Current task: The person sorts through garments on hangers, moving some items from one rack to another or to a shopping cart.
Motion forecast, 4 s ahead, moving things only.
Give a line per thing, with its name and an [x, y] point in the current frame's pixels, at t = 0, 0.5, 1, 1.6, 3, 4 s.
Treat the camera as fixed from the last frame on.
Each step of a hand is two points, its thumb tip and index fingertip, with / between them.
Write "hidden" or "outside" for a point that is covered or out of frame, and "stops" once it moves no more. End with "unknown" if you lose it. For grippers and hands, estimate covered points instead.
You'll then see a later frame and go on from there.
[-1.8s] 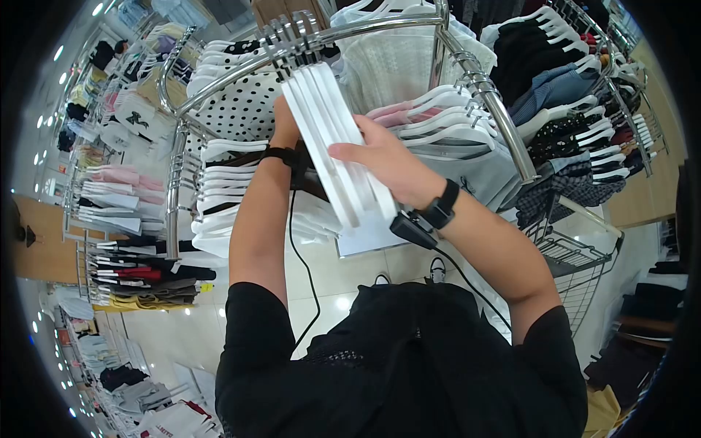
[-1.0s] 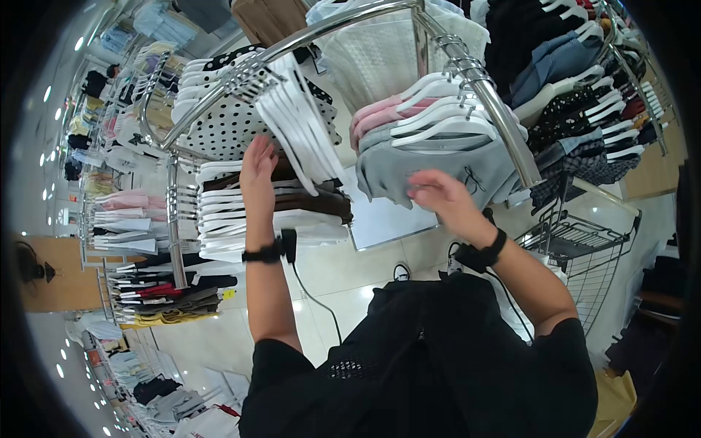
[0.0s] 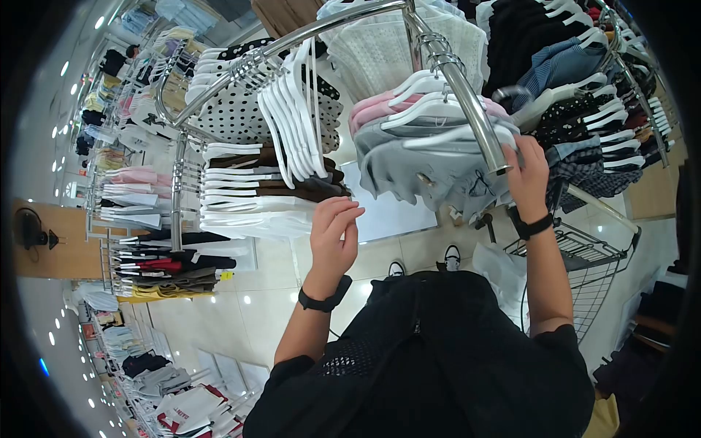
gray T-shirt: [455, 175] [459, 228] [443, 246] [392, 234] [406, 252] [411, 238]
white hanger: [460, 134] [484, 202] [580, 149] [571, 181] [462, 173] [462, 173]
gray T-shirt: hidden [429, 164] [429, 164] [429, 164] [429, 164] [468, 236]
white hanger: [427, 109] [427, 109] [427, 109] [427, 109] [430, 111] [493, 212]
left hand: [349, 216]/[359, 208] [417, 231]/[414, 219] [407, 241]/[405, 238] [392, 243]/[390, 241] [403, 248]/[400, 247] [426, 235]/[421, 223]
right hand: [508, 143]/[512, 137] [509, 199]/[514, 191] [586, 189]/[586, 190] [614, 196]/[618, 189] [481, 136]/[475, 125] [509, 222]/[512, 224]

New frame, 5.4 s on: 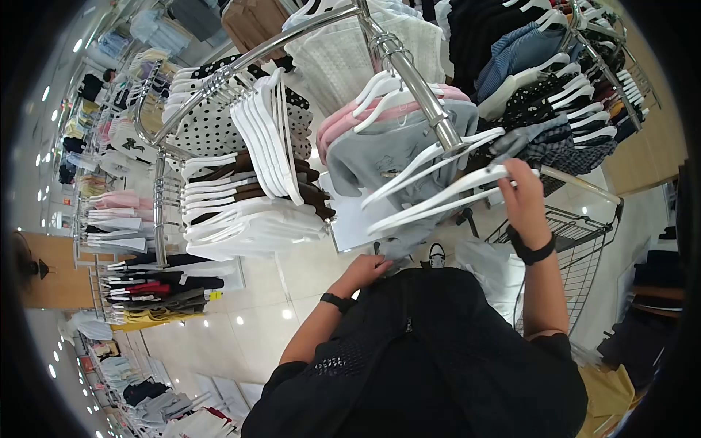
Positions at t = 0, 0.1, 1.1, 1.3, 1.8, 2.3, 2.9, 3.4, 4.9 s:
gray T-shirt: [392, 254] [387, 254] [350, 250] [349, 252] [324, 254] [343, 261] [399, 269] [384, 285] [363, 263]
gray T-shirt: [411, 238] [408, 236] [352, 244] [348, 248] [322, 253] [346, 256] [385, 278] [376, 271] [370, 264]
white hanger: [451, 197] [433, 194] [428, 178] stops
left hand: [391, 260]/[379, 266] [389, 262]/[376, 268] [340, 273]/[327, 273] [323, 262]/[317, 266] [282, 244]/[286, 251] [314, 267]/[314, 252] [373, 267]/[383, 254] [384, 301]/[393, 292] [367, 341]/[363, 340]
right hand: [501, 175]/[498, 162] [479, 177]/[476, 160] [372, 264]/[365, 251] [377, 271]/[374, 262] [345, 274]/[346, 260] [354, 267]/[360, 272] [441, 286]/[445, 283] [409, 283]/[407, 283] [392, 281]/[393, 278]

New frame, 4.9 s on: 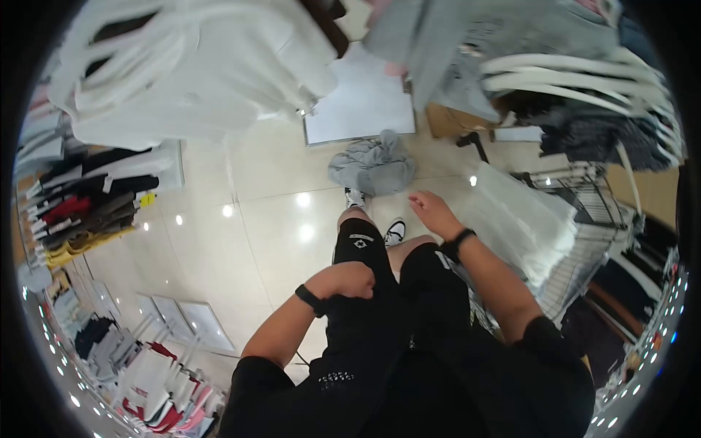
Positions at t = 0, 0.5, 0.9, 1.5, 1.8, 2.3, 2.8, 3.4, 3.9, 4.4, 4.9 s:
gray T-shirt: [370, 166] [364, 162] [365, 174] [366, 280] [420, 294] [583, 243] [551, 207] [582, 200] stops
gray T-shirt: [381, 170] [376, 159] [371, 165] [408, 183] [525, 321] [525, 321] hidden hidden hidden hidden hidden
gray T-shirt: [482, 44] [482, 44] [482, 44] [482, 44] [482, 44] [482, 44] [482, 44] [482, 44] [495, 35] [485, 44] [474, 48]
left hand: [371, 290]/[362, 287] [353, 255]/[351, 258] [343, 256]/[339, 263] [305, 276]/[312, 263] [328, 299]/[329, 284] [531, 231]/[535, 217] [493, 140]/[492, 145] outside outside outside outside
right hand: [413, 202]/[412, 198] [374, 176]/[374, 175] [381, 176]/[380, 182] [451, 248]/[466, 242] [486, 318]/[509, 295] [622, 245]/[621, 231] [567, 220]/[572, 209] unknown

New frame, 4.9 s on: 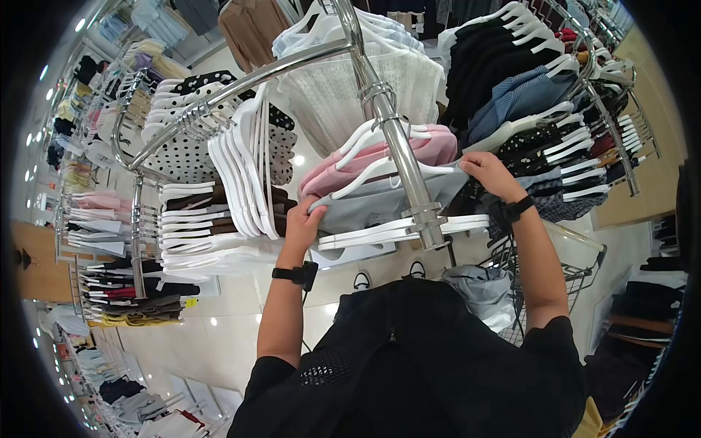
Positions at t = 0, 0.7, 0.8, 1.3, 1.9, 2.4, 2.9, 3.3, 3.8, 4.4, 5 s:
white hanger: [400, 227] [400, 227] [400, 227] [400, 227] [400, 227] [382, 200] [370, 171] [379, 176] stops
white hanger: [402, 235] [402, 235] [402, 235] [402, 235] [402, 235] [383, 211] [375, 184] [386, 189] stops
gray T-shirt: [378, 205] [372, 215] [368, 212] [391, 242] [385, 254] [392, 249] [393, 240] [377, 253] [377, 279] [426, 343] [503, 388]
white hanger: [383, 170] [374, 182] [374, 184] [334, 185] [383, 169] [372, 187] [362, 163] [371, 166] stops
left hand: [326, 206]/[322, 202] [328, 230]/[333, 229] [329, 234]/[335, 233] [360, 255]/[358, 261] [362, 273]/[356, 279] [375, 262]/[365, 268] [358, 258]/[354, 262] [349, 282]/[338, 279] [353, 289]/[347, 287] [430, 416]/[424, 407] [471, 396]/[480, 390]
right hand: [462, 164]/[462, 165] [398, 167]/[402, 169] [393, 167]/[401, 170] [371, 172]/[380, 186] [423, 181]/[415, 165] [435, 206]/[432, 188] [428, 166]/[428, 142] [393, 258]/[395, 239] [411, 299]/[413, 300] [424, 356]/[428, 335] [543, 391]/[542, 378]

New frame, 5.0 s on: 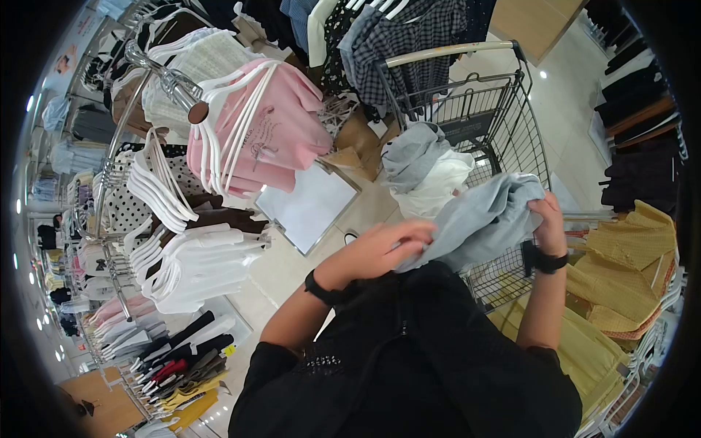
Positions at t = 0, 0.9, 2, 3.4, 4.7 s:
gray T-shirt: [414, 155] [414, 155] [399, 162] stops
gray T-shirt: [482, 222] [384, 228] stops
left hand: [419, 245]/[429, 232] [312, 268]/[312, 270] [218, 234]/[217, 231] [105, 182]/[100, 177] [107, 179]/[103, 172]
right hand: [540, 196]/[525, 182] [421, 194]/[439, 167] [410, 148]/[429, 131] stops

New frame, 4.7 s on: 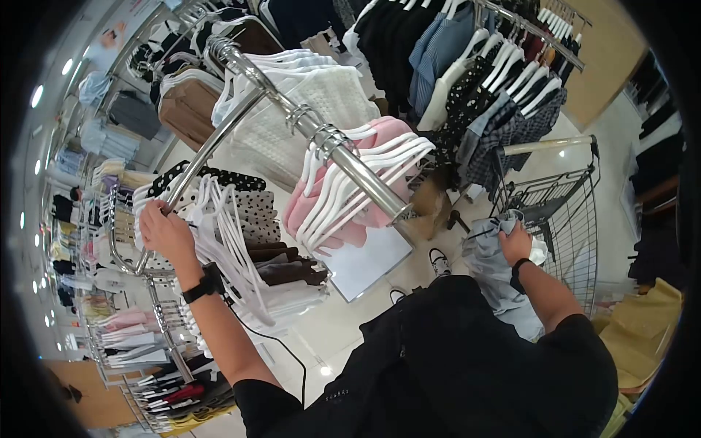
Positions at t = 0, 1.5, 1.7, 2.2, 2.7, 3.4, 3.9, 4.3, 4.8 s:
bunch of white hangers: [228, 241] [222, 254] stops
gray T-shirt: [490, 243] [491, 249] [494, 248] [495, 246] [482, 283] [401, 317] [353, 331] [383, 330] [399, 305]
white hanger: hidden [339, 308] [341, 323] [345, 347] [415, 300] [433, 309] [336, 337] [352, 343] [407, 280]
left hand: [167, 212]/[162, 200] [323, 312]/[328, 297] [348, 315]/[353, 304] [366, 351]/[368, 344] [407, 330]/[419, 322] [414, 332]/[410, 339] [366, 356]/[373, 345] [365, 342]/[374, 331] [376, 318]/[380, 305]
right hand: [502, 231]/[517, 219] [519, 245]/[528, 237] [525, 256]/[529, 251] [518, 230]/[521, 231] [470, 364]/[469, 364] [413, 378]/[412, 375] [365, 330]/[347, 320] [387, 325]/[385, 320] [425, 277]/[420, 268]

